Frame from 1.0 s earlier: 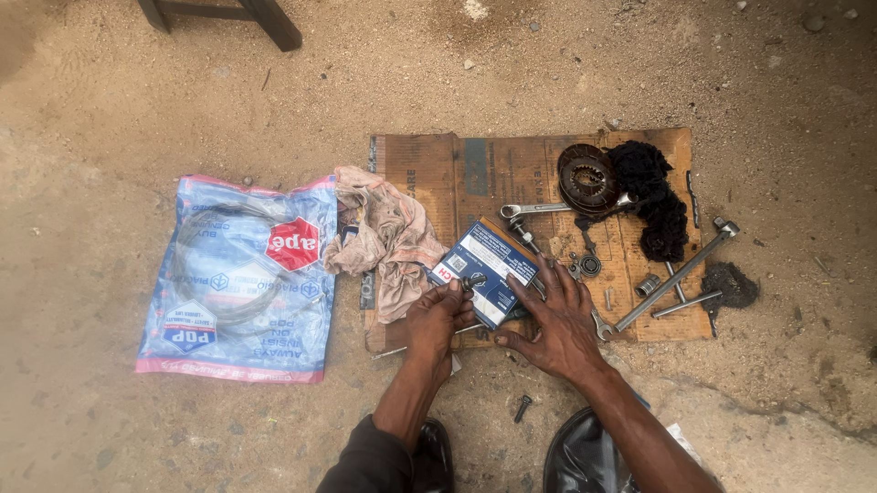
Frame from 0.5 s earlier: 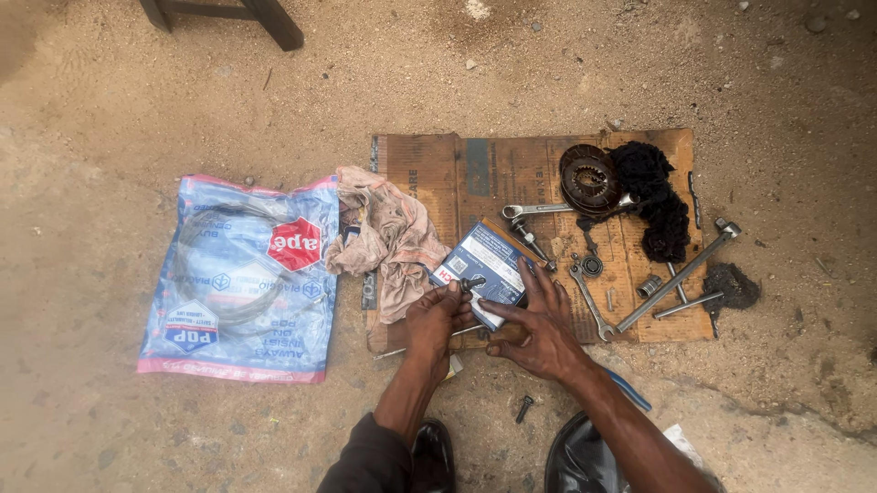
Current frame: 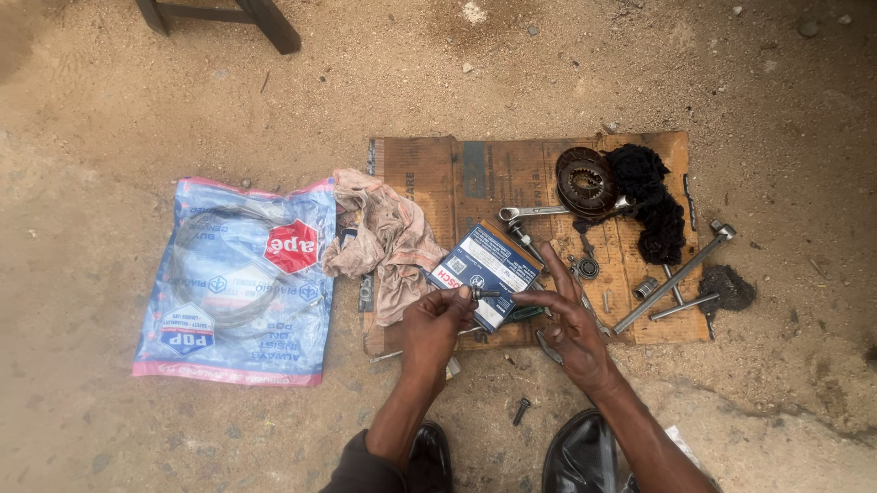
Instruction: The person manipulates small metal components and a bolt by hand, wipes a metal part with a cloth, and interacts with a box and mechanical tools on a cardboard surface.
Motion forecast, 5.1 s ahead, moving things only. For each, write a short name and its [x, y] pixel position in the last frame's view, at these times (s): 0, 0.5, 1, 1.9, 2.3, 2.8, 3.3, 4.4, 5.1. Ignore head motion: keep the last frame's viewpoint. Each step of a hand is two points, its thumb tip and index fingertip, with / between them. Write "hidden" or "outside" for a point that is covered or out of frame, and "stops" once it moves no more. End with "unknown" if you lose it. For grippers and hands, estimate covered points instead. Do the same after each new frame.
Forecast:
small metal bolt with washers: [482, 293] [492, 298] [494, 300] [501, 296] [505, 292] [519, 291] [529, 293] [512, 303] [483, 294]
left hand: [468, 293]/[472, 302] [487, 295]/[485, 309] [487, 291]/[488, 310] [490, 293]/[493, 301] [489, 298]/[493, 288] [509, 306]/[505, 291] [516, 308]/[512, 295] [497, 325]/[497, 306] [469, 316]/[469, 296]
right hand: [553, 328]/[515, 302] [517, 351]/[505, 300] [513, 358]/[507, 299] [541, 338]/[513, 298] [592, 327]/[515, 283] [619, 338]/[525, 283] [528, 367]/[540, 301] [665, 389]/[705, 371] [673, 459]/[712, 436]

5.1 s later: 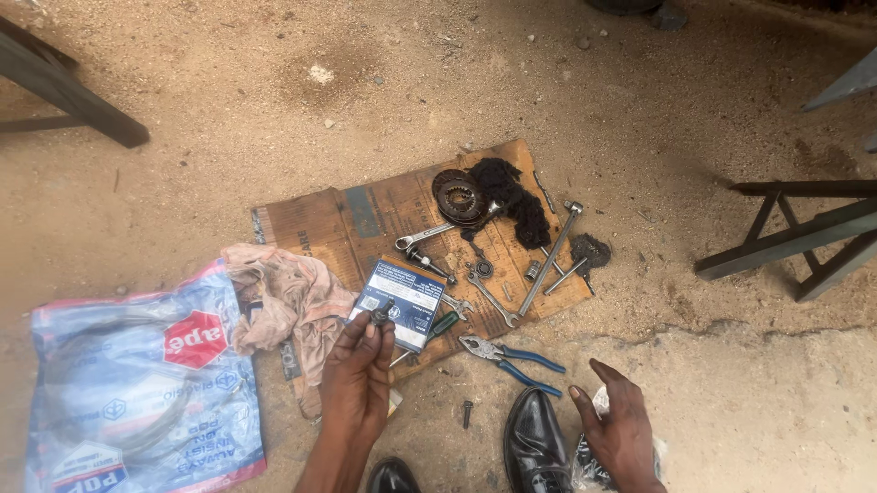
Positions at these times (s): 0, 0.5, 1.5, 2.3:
small metal bolt with washers: [382, 312] [234, 366] [283, 325] [414, 310]
pale pink cloth rag: [289, 305] [289, 305] [325, 372] [443, 418]
left hand: [374, 336]/[370, 318] [231, 393]/[225, 375] [277, 348]/[274, 332] [400, 323]/[416, 322]
right hand: [576, 396]/[596, 366] [303, 367]/[299, 285] [317, 411]/[317, 412] [411, 339]/[416, 309]

